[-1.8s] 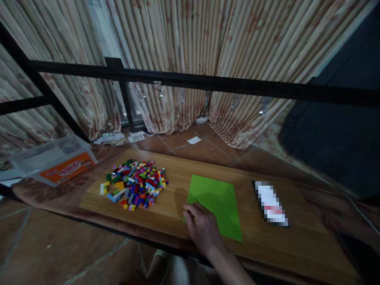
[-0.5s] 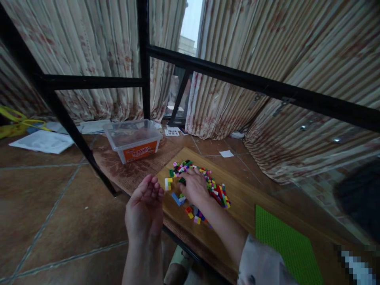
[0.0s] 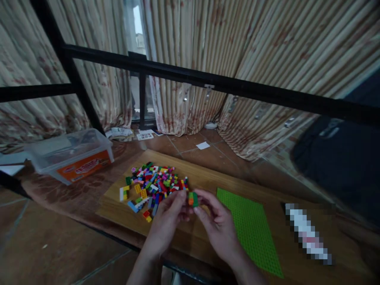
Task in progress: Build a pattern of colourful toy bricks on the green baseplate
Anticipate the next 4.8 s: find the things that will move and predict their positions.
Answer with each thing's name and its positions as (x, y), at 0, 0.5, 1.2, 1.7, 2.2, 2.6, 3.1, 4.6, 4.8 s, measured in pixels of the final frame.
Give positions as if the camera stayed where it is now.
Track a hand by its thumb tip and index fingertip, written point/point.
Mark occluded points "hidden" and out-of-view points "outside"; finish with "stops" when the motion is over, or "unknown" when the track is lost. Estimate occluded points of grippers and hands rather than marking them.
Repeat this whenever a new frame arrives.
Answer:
dark green brick: (195, 199) (235, 223) (246, 217) (244, 212) (241, 212) (235, 211) (229, 210) stops
left hand: (185, 194)/(189, 197) (238, 220)/(233, 224) (201, 207)/(199, 202) (206, 202)/(203, 194) (229, 228)/(224, 212) (226, 228)/(227, 217) (224, 227)/(228, 217) (227, 228)/(231, 211) (226, 226)/(229, 210)
right hand: (197, 208)/(194, 193) (233, 231)/(229, 217) (251, 218)/(245, 213) (244, 216)/(239, 208) (245, 216)/(240, 211) (239, 214)/(234, 209) (235, 213)/(230, 209) (236, 211)/(229, 208) (236, 209)/(229, 207)

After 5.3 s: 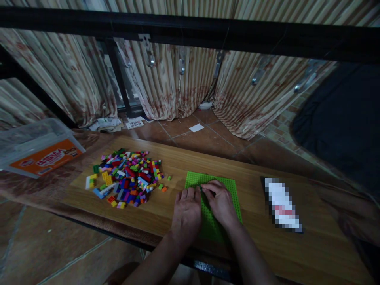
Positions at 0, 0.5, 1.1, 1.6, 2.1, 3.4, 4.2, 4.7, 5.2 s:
left hand: (195, 202)/(198, 191) (191, 202)/(195, 188) (191, 205)/(196, 188) (197, 203)/(200, 190) (199, 201)/(202, 193) (191, 203)/(193, 192) (187, 201)/(192, 192) (106, 183)/(108, 169) (106, 178)/(114, 167)
right hand: (204, 188)/(199, 188) (204, 188)/(200, 187) (204, 190)/(200, 189) (203, 189)/(201, 189) (204, 190)/(202, 189) (198, 194)/(199, 190) (199, 196)/(201, 188) (122, 181)/(112, 178) (142, 183)/(148, 171)

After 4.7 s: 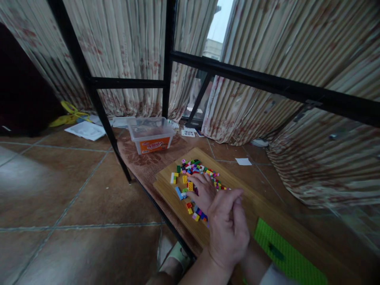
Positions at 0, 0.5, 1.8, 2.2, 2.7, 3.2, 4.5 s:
green baseplate: (285, 260) (285, 260) outside outside (298, 282) stops
yellow brick: (191, 186) hidden (298, 267) (297, 265) (297, 264) (301, 268) (303, 270)
left hand: (238, 204)/(247, 195) (232, 197)/(238, 190) (276, 251)/(284, 251) (276, 253)/(280, 251) (278, 254)/(281, 251) (273, 267)/(284, 256) (272, 271)/(284, 258)
right hand: (216, 196)/(203, 187) (238, 211)/(238, 200) (301, 273)/(294, 260) (301, 272)/(291, 259) (296, 268)/(286, 257) (297, 269)/(287, 259) (303, 265)/(292, 259)

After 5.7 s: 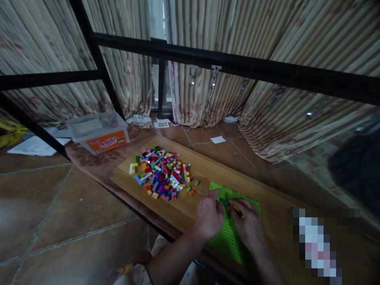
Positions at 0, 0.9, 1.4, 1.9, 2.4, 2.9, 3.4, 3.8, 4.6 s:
yellow brick: (144, 166) (144, 166) (144, 166) (144, 166) (142, 169) (194, 186) (256, 213) (253, 215) (249, 214)
left hand: (219, 203)/(222, 192) (192, 181)/(200, 184) (167, 169)/(176, 169) (157, 166)/(166, 166) (154, 166)/(160, 163) (185, 171)/(189, 171) (227, 208)/(228, 200) (230, 204)/(229, 195) (231, 213)/(231, 200)

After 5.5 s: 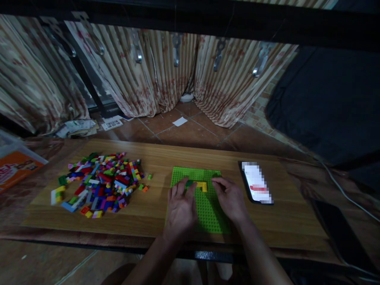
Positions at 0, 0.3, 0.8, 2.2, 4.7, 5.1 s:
multicoloured brick cluster: hidden hidden hidden hidden (134, 169) (127, 181)
left hand: (192, 198)/(196, 184) (180, 186)/(179, 174) (186, 186)/(183, 176) (209, 210)/(206, 191) (114, 183)/(121, 174) (123, 180)/(130, 178)
right hand: (215, 183)/(210, 181) (215, 183)/(211, 180) (213, 188)/(209, 182) (206, 183)/(201, 186) (137, 178)/(139, 167) (133, 191)/(133, 178)

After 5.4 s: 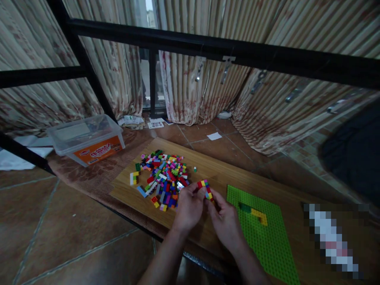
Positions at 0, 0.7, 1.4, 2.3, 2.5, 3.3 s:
left hand: (206, 188)/(211, 187) (204, 191)/(207, 186) (219, 194)/(219, 202) (213, 192)/(217, 199) (215, 195)/(219, 202) (206, 193)/(206, 195)
right hand: (207, 201)/(205, 187) (217, 197)/(215, 188) (226, 194)/(217, 200) (220, 197)/(215, 201) (219, 199)/(215, 202) (213, 195)/(211, 193)

